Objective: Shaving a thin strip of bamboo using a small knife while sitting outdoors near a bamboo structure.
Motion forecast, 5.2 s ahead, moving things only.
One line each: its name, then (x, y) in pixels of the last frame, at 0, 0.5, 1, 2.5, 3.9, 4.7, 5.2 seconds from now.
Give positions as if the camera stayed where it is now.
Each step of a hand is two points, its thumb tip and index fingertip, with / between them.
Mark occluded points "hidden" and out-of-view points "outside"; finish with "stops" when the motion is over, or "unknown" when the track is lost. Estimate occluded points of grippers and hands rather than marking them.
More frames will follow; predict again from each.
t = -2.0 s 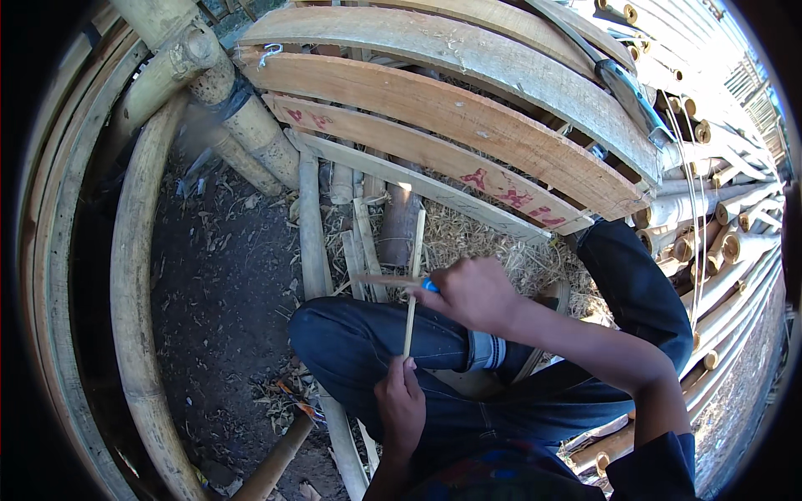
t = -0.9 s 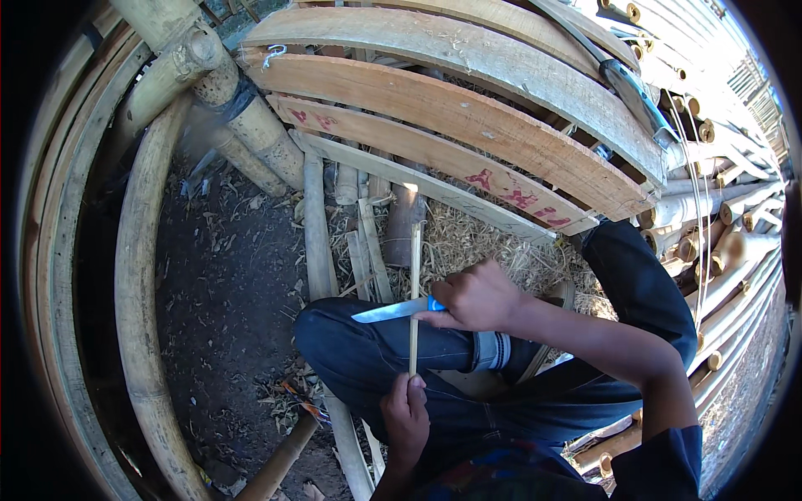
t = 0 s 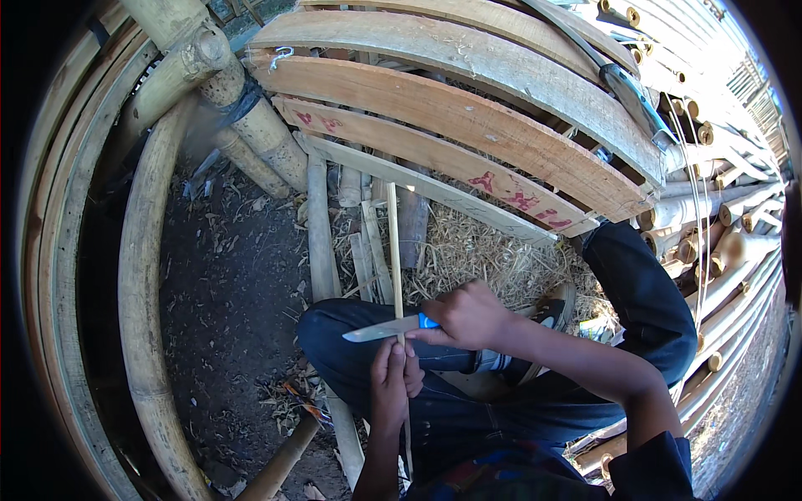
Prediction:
thin bamboo strip: (399, 311) (408, 313) (415, 331) (426, 337) (418, 318) (412, 325) (408, 322)
small knife with blue handle: (411, 323) (407, 330) (422, 305) (428, 289) (422, 333) (411, 343) (408, 338)
left hand: (396, 343)/(412, 351) (404, 343)/(417, 356) (414, 352)/(426, 364) (420, 352)/(429, 365) (419, 365)/(428, 377) (411, 364)/(422, 376) (410, 364)/(421, 377)
right hand: (413, 332)/(443, 313) (412, 331)/(444, 307) (429, 301)/(465, 288) (431, 287)/(463, 277) (427, 325)/(458, 307) (414, 335)/(443, 315) (417, 332)/(446, 312)

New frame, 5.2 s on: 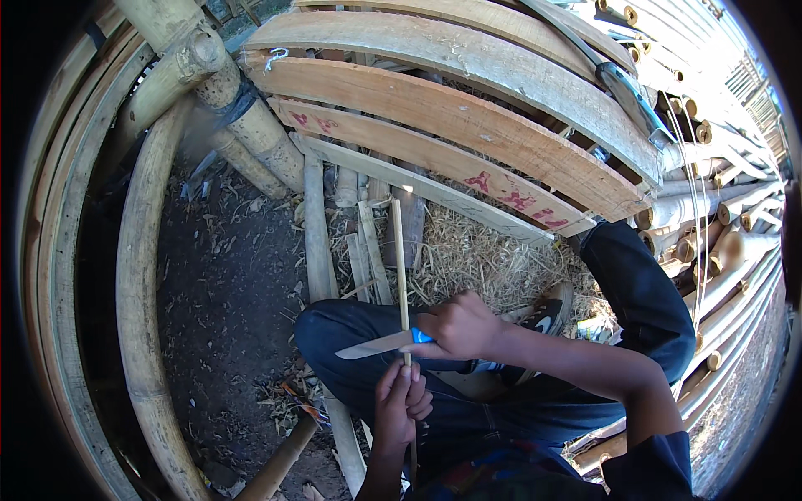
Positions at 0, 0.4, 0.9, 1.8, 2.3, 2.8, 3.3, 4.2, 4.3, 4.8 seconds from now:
thin bamboo strip: (405, 322) (415, 341) (415, 340) (415, 329) (417, 323) (415, 342) (420, 344) (428, 345) (417, 342) (422, 342)
small knife with blue handle: (405, 338) (434, 250) (441, 241) (417, 345) (415, 337) (418, 318) (440, 263) (427, 250) (422, 307) (444, 235)
left hand: (406, 365)/(417, 378) (412, 370)/(421, 383) (412, 371)/(421, 382) (410, 369)/(418, 382) (413, 371)/(421, 384) (411, 371)/(419, 384) (414, 374)/(423, 387) (421, 378)/(430, 391) stops
right hand: (413, 332)/(443, 312) (426, 276)/(462, 272) (427, 279)/(460, 272) (420, 324)/(452, 305) (426, 315)/(457, 301) (425, 306)/(458, 300) (436, 284)/(466, 280) (423, 270)/(459, 267) (425, 303)/(459, 290) (436, 260)/(467, 263)

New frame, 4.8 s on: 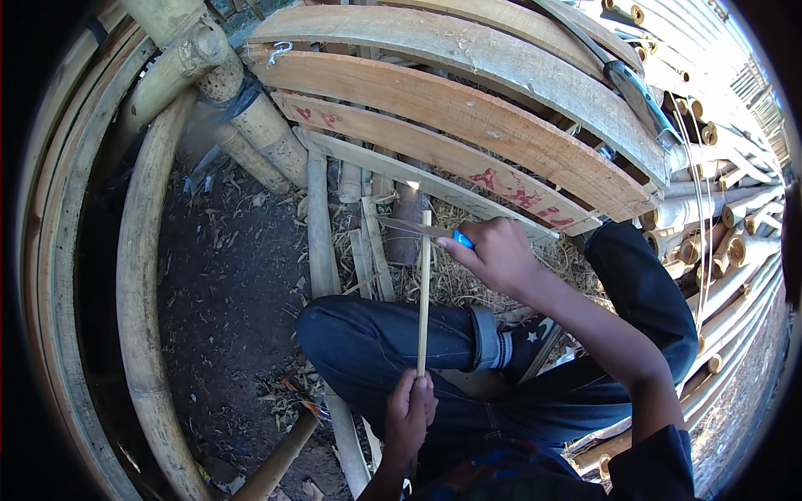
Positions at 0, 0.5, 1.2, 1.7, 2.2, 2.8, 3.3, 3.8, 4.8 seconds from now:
thin bamboo strip: (422, 341) (416, 340) (405, 335) (417, 343) (409, 347) (413, 345) stops
small knife with blue handle: (446, 233) (438, 246) (421, 273) (439, 249) (431, 246) (426, 272) (429, 255) (438, 255) (419, 296)
left hand: (424, 378)/(431, 388) (417, 376)/(424, 384) (398, 341)/(401, 311) (411, 357)/(414, 328) (406, 362)/(406, 334) (404, 353)/(413, 325) (405, 354)/(418, 326) (411, 356)/(420, 327) (421, 360)/(417, 333)
right hand: (437, 259)/(468, 262) (430, 270)/(463, 268) (424, 287)/(439, 289) (429, 277)/(453, 279) (423, 268)/(457, 265) (424, 291)/(452, 286) (422, 283)/(450, 280) (427, 295)/(458, 284) (419, 305)/(455, 295)

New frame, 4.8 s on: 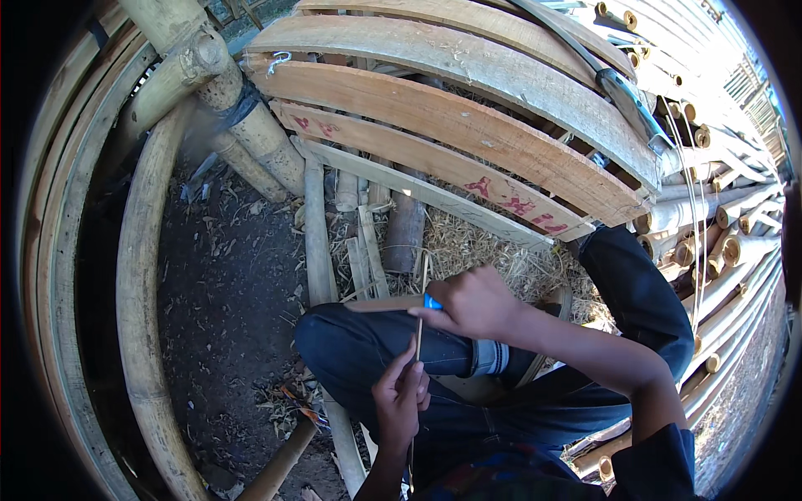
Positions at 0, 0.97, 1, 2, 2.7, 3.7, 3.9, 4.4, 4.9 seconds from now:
small knife with blue handle: (417, 302) (425, 289) (419, 309) (424, 311) (434, 260) (423, 331) (431, 301) (431, 264) (433, 270)
left hand: (420, 365)/(415, 339) (413, 368)/(410, 341) (413, 368)/(410, 341) (416, 366)/(412, 340) (411, 367)/(408, 342) (404, 364)/(417, 343) (403, 364)/(419, 345) (399, 373)/(419, 355) (397, 370)/(415, 351)
right hand: (418, 311)/(452, 301) (422, 304)/(455, 292) (421, 305)/(454, 293) (430, 293)/(467, 281) (430, 283)/(466, 272) (426, 329)/(457, 315) (431, 312)/(459, 307) (429, 278)/(460, 290) (427, 303)/(460, 302)

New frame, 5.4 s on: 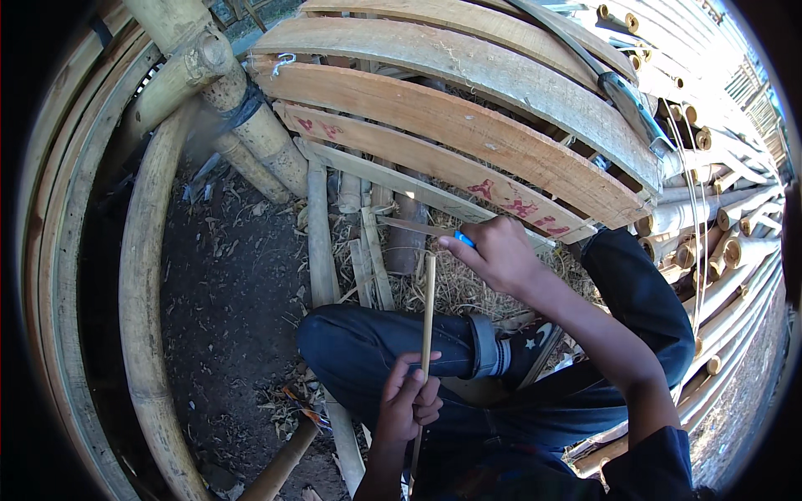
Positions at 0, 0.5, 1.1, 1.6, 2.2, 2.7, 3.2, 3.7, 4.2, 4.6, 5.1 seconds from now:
thin bamboo strip: (426, 356) (407, 344) (414, 356) (417, 343) (413, 346) (409, 346) (420, 348) (419, 348) (412, 348) (409, 346) (417, 351)
small knife with blue handle: (447, 233) (417, 326) (424, 337) (428, 308) (429, 289) (415, 330) (423, 301) (433, 277) (429, 289) (414, 330) (419, 313)
left hand: (419, 366)/(434, 351) (405, 345)/(421, 348) (405, 348)/(419, 365) (412, 350)/(427, 365) (412, 354)/(422, 368) (408, 353)/(422, 364) (417, 354)/(429, 366) (418, 358)/(427, 369) (413, 357)/(426, 367) (407, 351)/(421, 363) (412, 359)/(425, 374)
right hand: (436, 266)/(469, 270) (424, 329)/(447, 313) (427, 351)/(453, 322) (426, 335)/(457, 314) (423, 326)/(458, 312) (417, 346)/(452, 326) (424, 313)/(462, 301) (427, 301)/(465, 293) (422, 329)/(456, 312) (415, 330)/(452, 312) (420, 318)/(458, 302)

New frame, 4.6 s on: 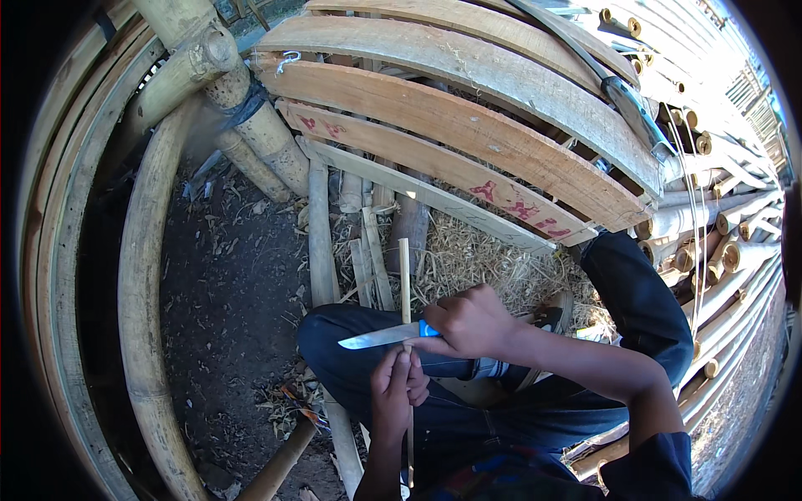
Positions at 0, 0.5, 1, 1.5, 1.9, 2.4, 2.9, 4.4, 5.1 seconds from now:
thin bamboo strip: (407, 347) (415, 352) (414, 350) (413, 351) (416, 347) (418, 350) (426, 353) (422, 355) (437, 335)
small knife with blue handle: (412, 331) (418, 314) (423, 298) (461, 242) (432, 286) (425, 298) (454, 289) (482, 238) (456, 312)
left hand: (405, 352)/(419, 364) (411, 360)/(423, 375) (407, 356)/(419, 373) (405, 357)/(420, 376) (408, 348)/(423, 327) (413, 357)/(421, 334) (418, 362)/(434, 341) (415, 363)/(427, 342) (425, 313)/(445, 334)
right hand: (413, 331)/(451, 313) (419, 319)/(456, 304) (424, 302)/(459, 293) (452, 260)/(465, 282) (424, 310)/(460, 301) (418, 319)/(456, 302) (450, 296)/(470, 301) (477, 256)/(495, 287) (461, 331)/(501, 301)

